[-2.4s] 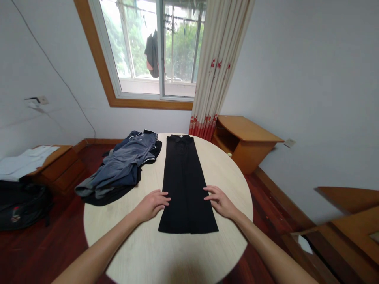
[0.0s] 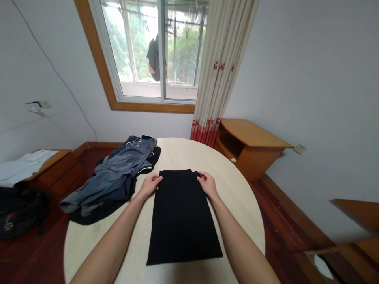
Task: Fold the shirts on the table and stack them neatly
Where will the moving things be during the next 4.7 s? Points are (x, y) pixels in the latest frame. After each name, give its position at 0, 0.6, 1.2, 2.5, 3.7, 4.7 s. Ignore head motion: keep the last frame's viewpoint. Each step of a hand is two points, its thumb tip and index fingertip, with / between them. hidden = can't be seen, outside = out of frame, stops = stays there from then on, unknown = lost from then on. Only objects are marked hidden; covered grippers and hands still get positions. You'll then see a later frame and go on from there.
black shirt: (182, 213) (181, 211) (181, 211) (181, 215) (175, 186) (180, 192)
left hand: (165, 177)/(161, 180) (162, 175)/(160, 176) (163, 176)/(159, 171) (158, 216)/(165, 203) (161, 183)/(159, 177) (161, 198)/(157, 187)
right hand: (197, 177)/(196, 173) (195, 175)/(195, 170) (193, 176)/(193, 170) (202, 201)/(198, 190) (194, 182)/(197, 177) unknown

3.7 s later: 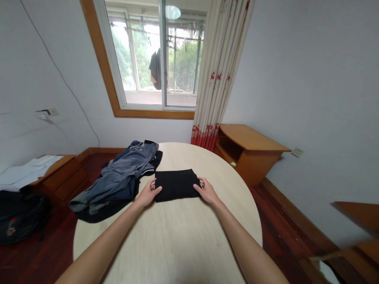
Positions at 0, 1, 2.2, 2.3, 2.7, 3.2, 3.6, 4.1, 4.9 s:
black shirt: (176, 185) (181, 189) (179, 193) (178, 194) (179, 192) (180, 188) (181, 178) (222, 163) (222, 164)
left hand: (163, 183)/(161, 178) (163, 196)/(159, 187) (171, 195)/(169, 184) (167, 194)/(165, 183) (172, 216)/(172, 191) (160, 200)/(165, 190) (154, 194)/(155, 185) (154, 194)/(156, 187) (138, 181)/(136, 180)

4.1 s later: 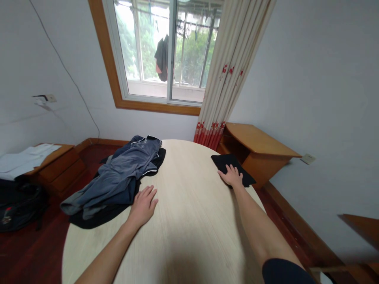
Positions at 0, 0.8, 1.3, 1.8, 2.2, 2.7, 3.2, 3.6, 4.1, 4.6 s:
gray polo shirt with black collar: (121, 172) (121, 172) (120, 174) (148, 203) (152, 202) (154, 201) (186, 207) (185, 212) (180, 226) (182, 225)
left hand: (155, 199)/(157, 191) (139, 187)/(137, 185) (133, 189)/(137, 185) (188, 274)/(195, 249) (176, 215)/(175, 198) (172, 207)/(170, 205) (170, 213)/(169, 197) (164, 227)/(162, 231) (157, 198)/(156, 190) (152, 192)/(149, 189)
right hand: (220, 171)/(227, 165) (196, 198)/(196, 188) (196, 198)/(196, 189) (182, 206)/(179, 194) (181, 216)/(174, 206) (188, 208)/(184, 194) (222, 209)/(216, 202) (206, 196)/(204, 192) (201, 211)/(199, 203) (236, 187)/(233, 183)

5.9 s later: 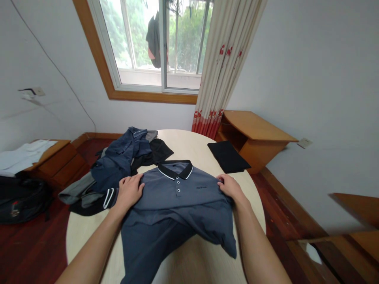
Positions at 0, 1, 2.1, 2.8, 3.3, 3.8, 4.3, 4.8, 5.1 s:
gray polo shirt with black collar: (176, 213) (179, 211) (174, 184) (172, 187) (179, 194) (179, 198) (179, 195) (180, 196) (180, 205)
left hand: (142, 183)/(143, 175) (145, 184)/(146, 183) (159, 145)/(157, 135) (141, 248)/(141, 246) (137, 253)/(138, 258) (176, 204)/(175, 194) (153, 196)/(149, 183) (146, 201)/(143, 189) (149, 216)/(147, 199)
right hand: (219, 183)/(216, 181) (214, 182)/(212, 175) (206, 149)/(207, 140) (218, 209)/(212, 208) (250, 216)/(249, 215) (186, 200)/(181, 189) (202, 191)/(205, 179) (223, 195)/(222, 187) (228, 206)/(229, 195)

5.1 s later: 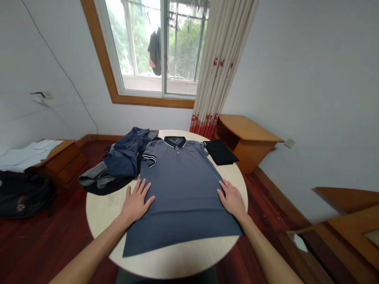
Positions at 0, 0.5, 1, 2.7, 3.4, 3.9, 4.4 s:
left hand: (153, 196)/(151, 184) (181, 183)/(179, 173) (174, 178)/(171, 169) (151, 152)/(145, 156) (146, 149)/(141, 149) (138, 146)/(135, 145) (155, 150)/(150, 147)
right hand: (219, 190)/(220, 182) (184, 178)/(183, 170) (188, 171)/(189, 164) unknown

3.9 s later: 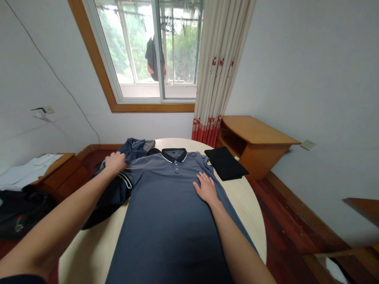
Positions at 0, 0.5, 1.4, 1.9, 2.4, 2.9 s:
gray polo shirt with black collar: (174, 215) (174, 208) (178, 206) stops
left hand: (130, 162)/(127, 160) (150, 164)/(145, 160) (169, 178)/(169, 171) stops
right hand: (195, 182)/(196, 175) (195, 182)/(196, 175) (209, 160)/(207, 158) (194, 160)/(197, 162) (200, 159)/(200, 158) (224, 161)/(227, 161)

